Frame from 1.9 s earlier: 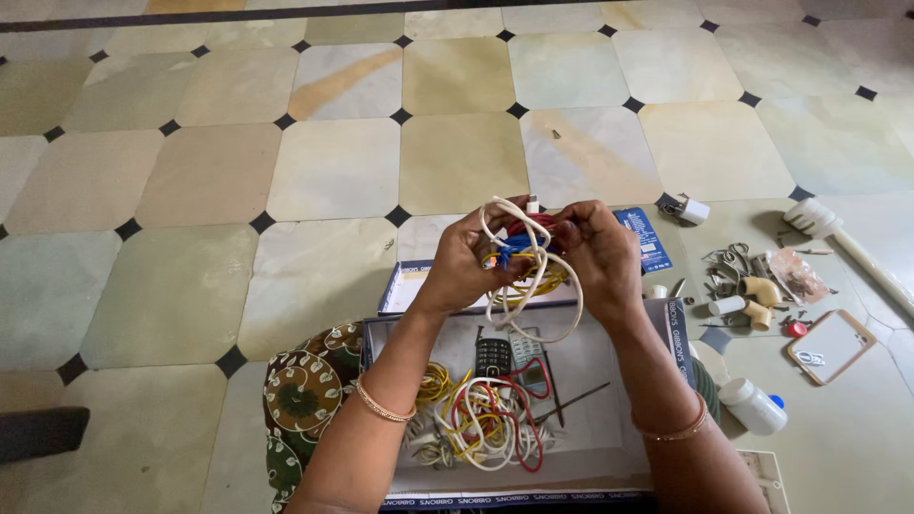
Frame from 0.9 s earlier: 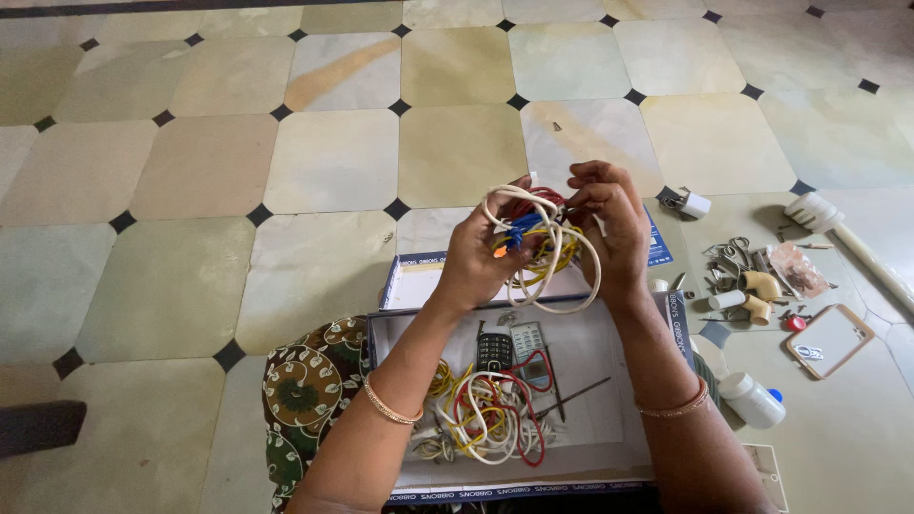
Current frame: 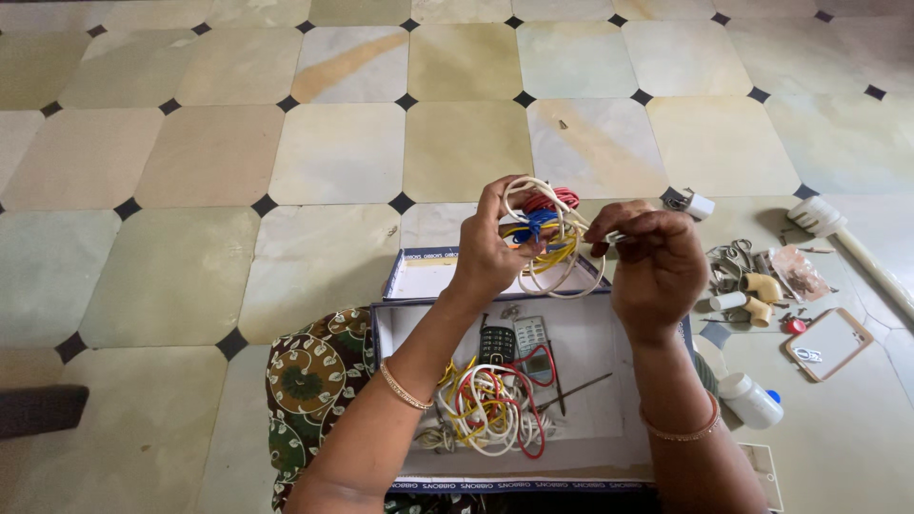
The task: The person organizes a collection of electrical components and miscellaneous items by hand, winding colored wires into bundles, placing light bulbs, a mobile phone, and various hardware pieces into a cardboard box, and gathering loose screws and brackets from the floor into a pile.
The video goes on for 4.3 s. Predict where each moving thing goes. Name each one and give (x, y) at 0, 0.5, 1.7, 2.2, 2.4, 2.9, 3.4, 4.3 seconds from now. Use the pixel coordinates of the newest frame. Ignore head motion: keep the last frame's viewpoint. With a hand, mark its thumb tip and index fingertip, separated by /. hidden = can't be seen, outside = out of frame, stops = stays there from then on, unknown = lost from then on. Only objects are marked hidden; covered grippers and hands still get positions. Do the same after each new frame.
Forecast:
bundle of white, yellow, blue and red cables: (543, 231) (523, 230) (503, 197) (506, 190) (515, 195) (515, 199) (533, 202) (489, 207)
left hand: (546, 238)/(521, 177) (527, 231)/(496, 172) (490, 198)/(459, 157) (483, 196)/(483, 160) (488, 203)/(493, 160) (484, 199)/(494, 170) (533, 222)/(508, 164) (480, 200)/(446, 173)
right hand: (627, 227)/(635, 232) (547, 236)/(548, 209) (541, 249)/(542, 237) (550, 250)/(552, 200) (601, 200)/(588, 187) (631, 186)/(631, 176) (617, 199)/(603, 199) (520, 263)/(535, 210)

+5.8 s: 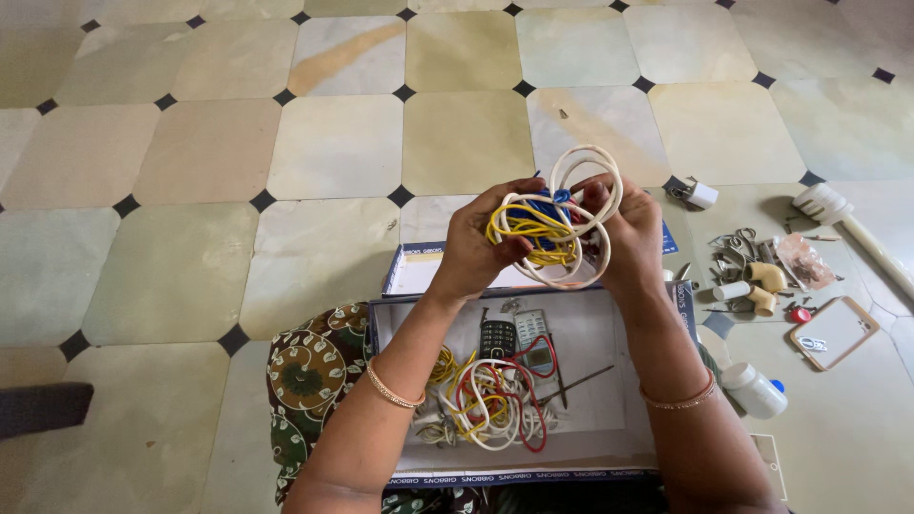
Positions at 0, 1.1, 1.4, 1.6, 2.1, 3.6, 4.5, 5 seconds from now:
bundle of white, yellow, blue and red cables: (551, 221) (552, 237) (540, 235) (528, 232) (523, 227) (549, 212) (535, 207) (519, 218)
left hand: (529, 244)/(537, 182) (543, 261)/(541, 207) (530, 239)/(525, 199) (514, 220)/(510, 193) (512, 208)/(508, 189) (560, 276)/(531, 170) (524, 227)/(512, 190) (538, 230)/(505, 187)
right hand: (592, 183)/(579, 194) (634, 203)/(590, 152) (614, 217)/(564, 180) (586, 245)/(553, 192) (539, 258)/(538, 183) (554, 216)/(578, 171) (557, 217)/(563, 170) (531, 232)/(536, 184)

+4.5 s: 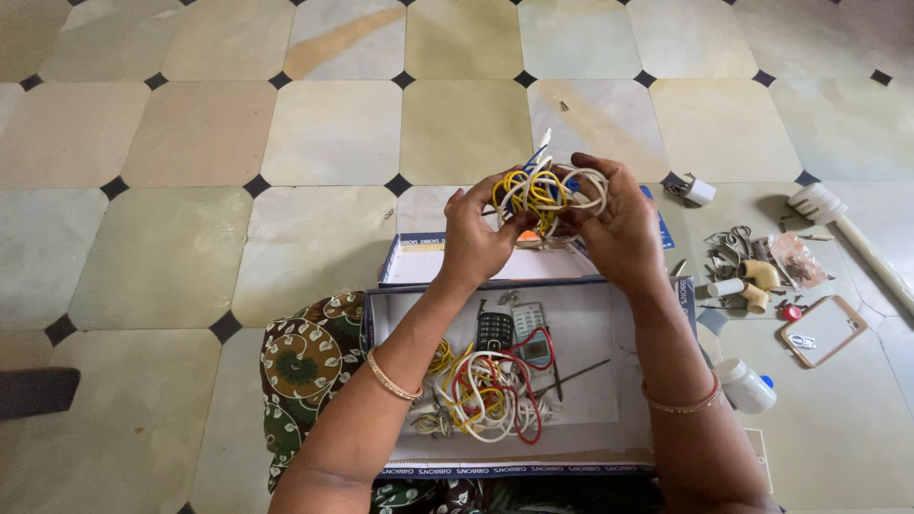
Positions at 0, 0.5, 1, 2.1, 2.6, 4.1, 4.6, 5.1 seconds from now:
bundle of white, yellow, blue and red cables: (544, 196) (527, 207) (504, 198) (505, 194) (524, 207) (504, 199) (511, 205) (514, 203)
left hand: (532, 217)/(521, 178) (547, 220)/(514, 175) (480, 185)/(503, 176) (489, 192)/(504, 176) (528, 206)/(529, 183) (500, 186)/(499, 176) (511, 198)/(507, 180) (534, 204)/(503, 170)
right hand: (567, 207)/(575, 159) (541, 222)/(548, 172) (608, 177)/(624, 141) (567, 195)/(568, 155) (568, 197)/(561, 158) (553, 192)/(532, 178) (565, 195)/(549, 180) (541, 211)/(543, 161)

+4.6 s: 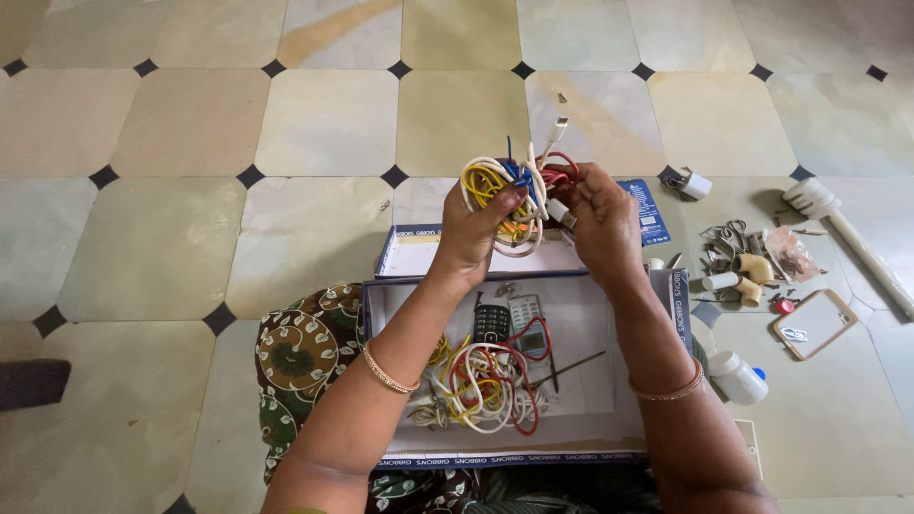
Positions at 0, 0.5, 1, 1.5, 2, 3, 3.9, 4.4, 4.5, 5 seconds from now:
bundle of white, yellow, blue and red cables: (517, 197) (520, 195) (547, 208) (549, 214) (544, 226) (531, 244) (561, 325) stops
loose tangle of red, white and yellow wires: (484, 381) (484, 381) (484, 381) (484, 381) (484, 381) (484, 381) (492, 368) (486, 315) (485, 313) (472, 319)
bundle of thin off-white cords: (426, 413) (426, 413) (426, 413) (426, 413) (426, 413) (426, 413) (426, 413) (426, 413) (426, 413) (413, 383)
left hand: (516, 190)/(512, 171) (539, 197)/(509, 162) (559, 244)/(555, 183) (553, 208)/(540, 176) (551, 234)/(556, 192) (546, 240)/(529, 208) (514, 371)/(518, 341) (506, 290)/(539, 287) (503, 289)/(537, 287) (535, 287)/(543, 283)
right hand: (570, 188)/(555, 173) (548, 204)/(550, 153) (597, 170)/(576, 179) (624, 181)/(575, 143) (598, 202)/(553, 167) (529, 243)/(542, 202) (564, 294)/(570, 271) (553, 407)/(512, 370) (547, 383)/(519, 369) (454, 400)/(410, 399)

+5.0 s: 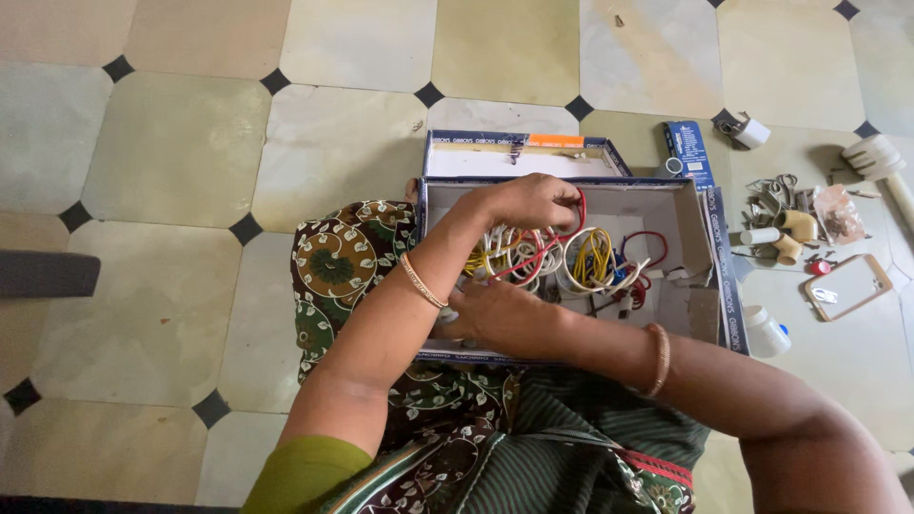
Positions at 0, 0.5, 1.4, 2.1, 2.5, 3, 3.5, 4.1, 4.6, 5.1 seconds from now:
bundle of white, yellow, blue and red cables: (607, 266) (607, 266) (607, 266) (607, 266) (607, 266) (607, 266) (607, 266) (541, 186) (541, 193) (533, 197)
loose tangle of red, white and yellow wires: (514, 253) (506, 253) (522, 248) (522, 248) (522, 248) (522, 248) (521, 83) (465, 176) (467, 176) (453, 177)
bundle of thin off-white cords: (451, 317) (528, 320) (624, 236) (567, 167) stops
open blue and white cardboard box: (571, 271) (571, 271) (571, 271) (552, 299) (534, 183) (522, 167) stops
small grey cylindrical part: hidden hidden hidden hidden hidden hidden (658, 115) (597, 145) (546, 169) (546, 169)
white bulb holder with brass socket: hidden hidden hidden hidden (720, 291) (720, 291) hidden hidden (714, 177) (487, 116)
left hand: (565, 222)/(573, 218) (589, 190)/(581, 212) (592, 245)/(628, 222) (560, 192)/(554, 197) (535, 96)/(555, 88) (515, 108)/(537, 101) (491, 159)/(497, 129) (512, 240)/(513, 232) (503, 229)/(513, 219) (486, 157)/(474, 145)
right hand: (470, 330)/(425, 326) (556, 338)/(527, 316) (655, 229)/(652, 207) (671, 189)/(663, 189) (669, 151)/(660, 138) (678, 156)/(673, 145) (647, 124)/(659, 106) (643, 144)/(654, 136) (723, 168)/(745, 158) (495, 148)/(490, 123)

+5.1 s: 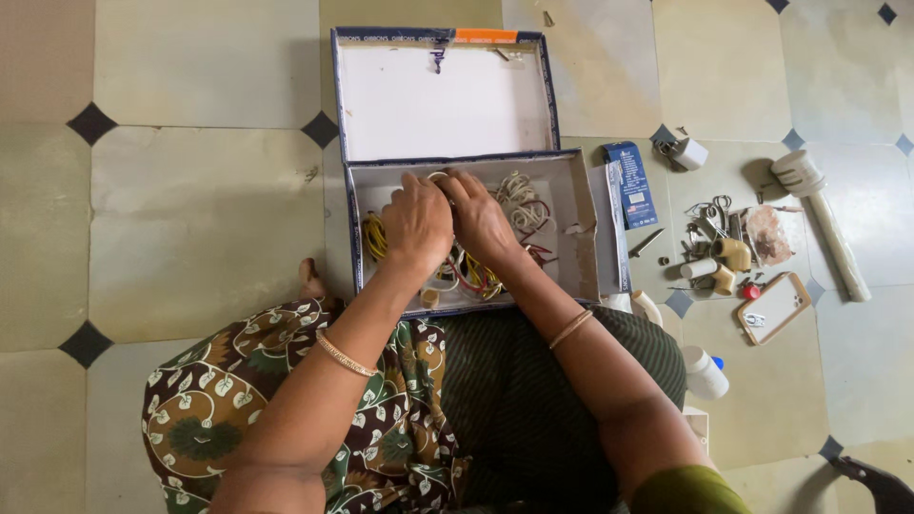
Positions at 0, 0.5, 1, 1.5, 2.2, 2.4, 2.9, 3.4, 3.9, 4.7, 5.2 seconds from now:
loose tangle of red, white and yellow wires: (391, 240) (391, 240) (391, 240) (391, 240) (391, 240) (391, 240) (391, 240) (391, 240) (391, 240) (408, 243) (421, 213)
bundle of thin off-white cords: (520, 204) (520, 204) (520, 204) (520, 204) (520, 204) (520, 204) (520, 204) (520, 204) (520, 204) (522, 219) (477, 217)
white bulb holder with brass socket: (437, 186) (428, 194) (426, 197) (418, 189) (396, 199) stops
white LED light bulb: (703, 373) (703, 373) (696, 349) (519, 193) (468, 202) (465, 208) (464, 193) (465, 190) (479, 192) (467, 208) hidden
white plug adapter: (688, 153) (688, 153) (688, 153) (688, 153) (688, 153) (688, 153) (688, 153) (698, 156) (611, 142) (499, 196) hidden
left hand: (434, 212)/(419, 195) (437, 229)/(431, 233) (438, 226)/(431, 224) (440, 215)/(444, 188) (446, 218)/(457, 164) (444, 213)/(477, 191) (470, 245)/(473, 180) (449, 223)/(470, 173) (475, 216)/(472, 187) (477, 257)/(495, 247) (435, 184)/(439, 169)
right hand: (446, 205)/(439, 179) (599, 192)/(600, 176) (672, 347)/(705, 312) (497, 212)/(531, 166) (470, 226)/(483, 173) (482, 230)/(497, 202) (559, 198)/(555, 187) (694, 171)/(729, 126) (606, 165)/(621, 127) (520, 232)/(523, 202) (472, 228)/(475, 193)

